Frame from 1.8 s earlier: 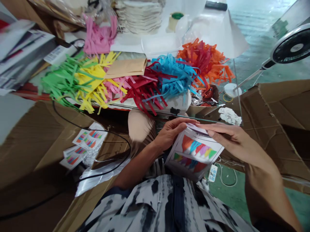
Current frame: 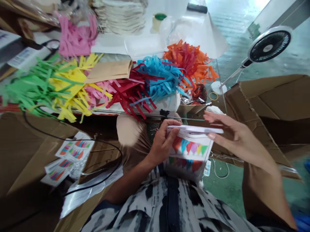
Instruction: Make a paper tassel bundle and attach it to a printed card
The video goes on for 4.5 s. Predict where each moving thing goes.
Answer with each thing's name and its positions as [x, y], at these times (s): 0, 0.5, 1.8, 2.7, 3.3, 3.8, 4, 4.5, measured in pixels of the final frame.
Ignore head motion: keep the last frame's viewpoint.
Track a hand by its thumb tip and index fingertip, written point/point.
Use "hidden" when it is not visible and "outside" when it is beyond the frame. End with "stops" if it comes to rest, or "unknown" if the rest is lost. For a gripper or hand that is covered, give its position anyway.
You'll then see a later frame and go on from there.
stack of colorful printed cards: [191, 150] [189, 149] [186, 150] [184, 150] [182, 149] stops
left hand: [178, 128]/[180, 126] [178, 130]/[171, 130] [194, 132]/[205, 125] [193, 130]/[207, 122] [201, 126]/[205, 123] [196, 129]/[206, 127] [194, 129]/[208, 126] [196, 127]/[204, 126]
right hand: [205, 135]/[203, 116] [201, 137]/[207, 113] [200, 137]/[202, 116] [199, 136]/[203, 115] [198, 134]/[207, 111] [198, 133]/[206, 111] [199, 132]/[205, 110] [196, 132]/[198, 111]

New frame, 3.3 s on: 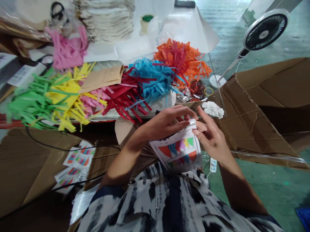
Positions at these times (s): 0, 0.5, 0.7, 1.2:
left hand: [193, 125]/[198, 121] [189, 128]/[199, 125] [187, 128]/[201, 124] [189, 126]/[196, 124]
right hand: [193, 133]/[200, 108] [194, 131]/[199, 108] [194, 131]/[198, 108] [191, 131]/[191, 109]

